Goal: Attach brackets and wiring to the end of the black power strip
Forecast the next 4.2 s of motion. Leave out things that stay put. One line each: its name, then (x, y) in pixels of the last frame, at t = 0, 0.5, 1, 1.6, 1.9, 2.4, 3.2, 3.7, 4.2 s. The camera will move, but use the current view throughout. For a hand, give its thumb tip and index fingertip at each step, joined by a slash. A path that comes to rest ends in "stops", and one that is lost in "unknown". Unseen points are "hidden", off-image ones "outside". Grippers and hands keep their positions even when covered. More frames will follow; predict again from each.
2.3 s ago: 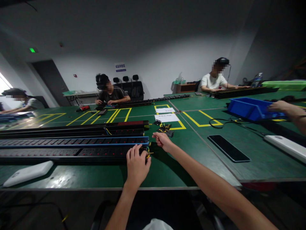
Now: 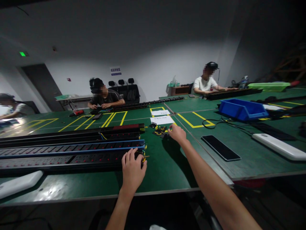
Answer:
right hand: (170, 129)/(170, 128) (173, 131)/(172, 129) (167, 134)/(164, 133) (166, 134)/(165, 134) (166, 132)/(166, 133) (166, 133)/(167, 133) (164, 135)/(162, 135) (161, 136)/(160, 136) (160, 137)/(158, 137)

